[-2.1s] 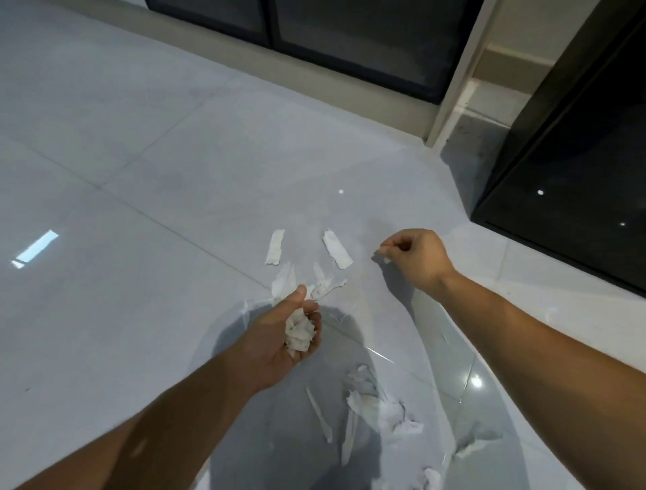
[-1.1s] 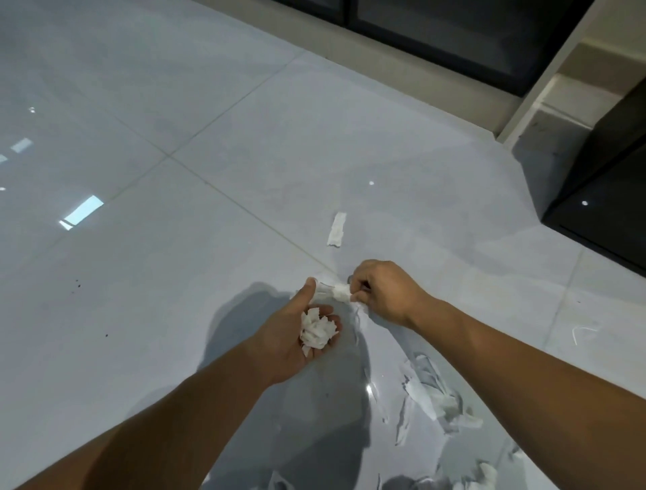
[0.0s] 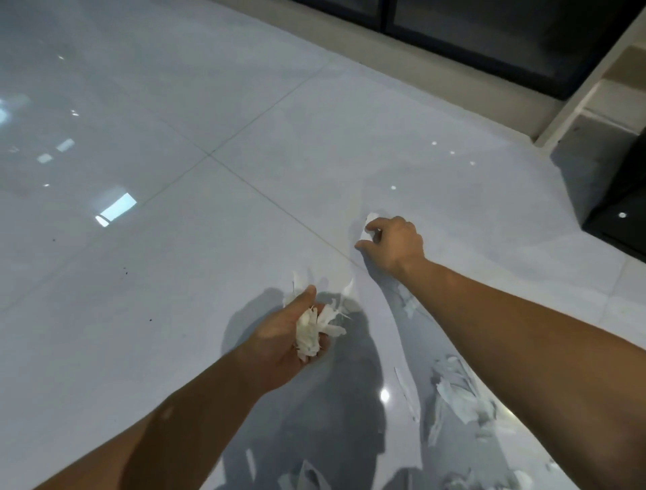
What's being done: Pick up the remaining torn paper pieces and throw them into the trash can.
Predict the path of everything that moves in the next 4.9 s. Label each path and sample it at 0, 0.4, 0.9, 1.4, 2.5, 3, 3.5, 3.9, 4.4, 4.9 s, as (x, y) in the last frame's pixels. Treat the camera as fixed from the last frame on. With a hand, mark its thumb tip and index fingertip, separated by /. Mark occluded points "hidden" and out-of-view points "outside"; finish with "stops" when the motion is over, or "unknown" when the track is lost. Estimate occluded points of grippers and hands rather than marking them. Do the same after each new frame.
wad of torn white paper: (310, 331) (324, 328) (294, 332) (321, 339) (524, 356) outside hidden hidden hidden hidden
thin white paper shred: hidden hidden hidden (392, 316) (609, 374) hidden hidden hidden hidden hidden
broad torn paper piece: (460, 399) (460, 399) (460, 399) (460, 399) (460, 399) (460, 399) (460, 399) (460, 399) (460, 399) (451, 418)
left hand: (318, 287)/(330, 309) (326, 280)/(355, 310) (298, 297)/(305, 312) (328, 306)/(330, 322) (556, 318)/(548, 343) unknown
right hand: (357, 241)/(368, 232) (350, 280)/(352, 286) (336, 298)/(345, 287) (395, 317)/(401, 322) (615, 352)/(635, 362) unknown

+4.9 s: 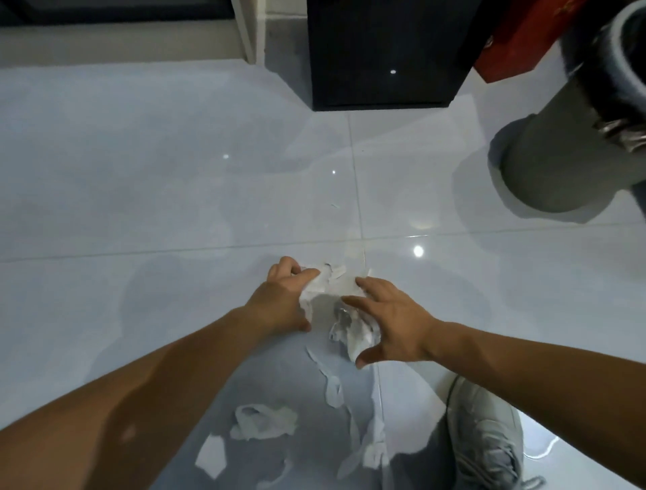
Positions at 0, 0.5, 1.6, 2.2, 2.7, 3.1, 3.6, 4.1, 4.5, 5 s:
broad torn paper piece: (314, 294) (321, 299) (344, 270) (600, 83) outside hidden hidden hidden hidden hidden
large crumpled paper piece: (357, 333) (357, 324) (387, 297) outside outside hidden hidden hidden hidden hidden
narrow white paper strip: (279, 309) (279, 309) (279, 309) (279, 309) (279, 309) (279, 309) (279, 309) (280, 312) (288, 333) (287, 333)
left hand: (312, 327)/(318, 271) (329, 328)/(320, 282) (355, 273)/(340, 267) (623, 88)/(598, 93) outside outside/(601, 56) (326, 258)/(314, 255) (293, 315)/(280, 291) (283, 309)/(280, 307) (284, 331)/(283, 315)
right hand: (353, 361)/(342, 294) (343, 345)/(338, 305) (380, 277)/(382, 276) outside outside outside (383, 268)/(381, 266) (332, 274)/(329, 269) (334, 230)/(337, 231) (337, 207)/(335, 212)

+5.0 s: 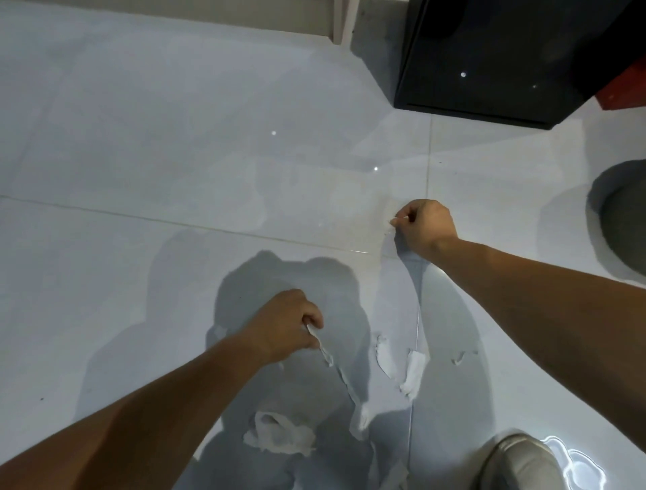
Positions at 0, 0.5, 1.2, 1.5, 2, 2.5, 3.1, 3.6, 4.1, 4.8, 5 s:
narrow white paper strip: (321, 345) (340, 357) hidden hidden hidden hidden hidden hidden hidden hidden hidden
curved white paper scrap: (386, 357) (386, 357) (401, 361) (405, 364) (427, 339) outside hidden hidden hidden hidden hidden
folded white paper strip: (414, 374) (411, 376) (461, 362) (444, 377) (450, 354) outside hidden hidden hidden hidden hidden
paper scrap with a thin tail: (359, 417) (359, 417) (359, 417) (359, 417) (359, 417) (359, 417) (359, 417) (359, 417) (359, 417) (357, 417) (363, 432)
left hand: (320, 344)/(321, 326) (327, 349)/(326, 351) (391, 366)/(397, 348) (397, 362)/(397, 352) (420, 353)/(414, 352) outside/(639, 251) outside (583, 194)/(564, 196) (199, 335)/(205, 318) (240, 363)/(234, 369) (258, 393)/(248, 395)
right hand: (401, 220)/(399, 225) (401, 366)/(388, 351) (475, 372)/(485, 371) (463, 382)/(463, 380) (467, 361)/(478, 369) outside outside (629, 216)/(624, 222) (289, 369)/(289, 351) (348, 437)/(333, 400) (358, 429)/(352, 424)

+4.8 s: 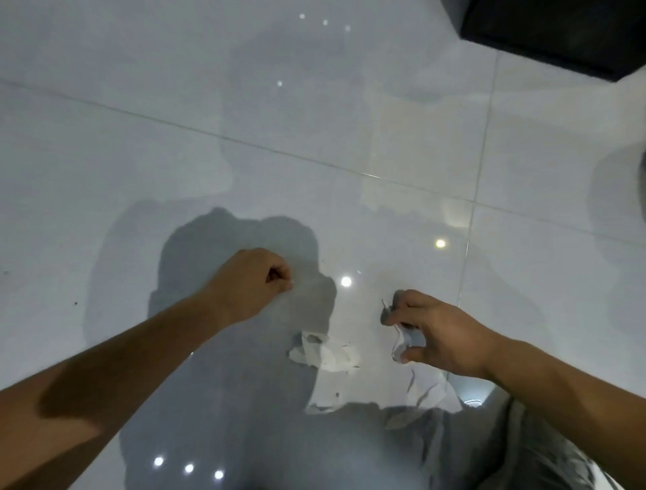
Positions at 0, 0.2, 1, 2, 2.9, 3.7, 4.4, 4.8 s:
paper scrap with a thin tail: (401, 343) (402, 359) (418, 401) hidden hidden hidden hidden hidden
crumpled paper piece with a hole: (326, 353) (326, 353) (344, 362) (338, 410) outside hidden hidden hidden
long forked paper strip: (428, 400) (428, 400) (428, 400) (421, 450) outside outside stops
left hand: (290, 282)/(285, 287) (311, 311)/(302, 311) (340, 371)/(329, 372) (343, 421)/(331, 423) outside outside (389, 306)/(389, 298) (327, 406)/(325, 377)
right hand: (396, 358)/(380, 325) (401, 355)/(395, 349) (426, 413)/(406, 378) (432, 426)/(419, 425) outside outside (405, 367)/(400, 344) (358, 406)/(351, 389)

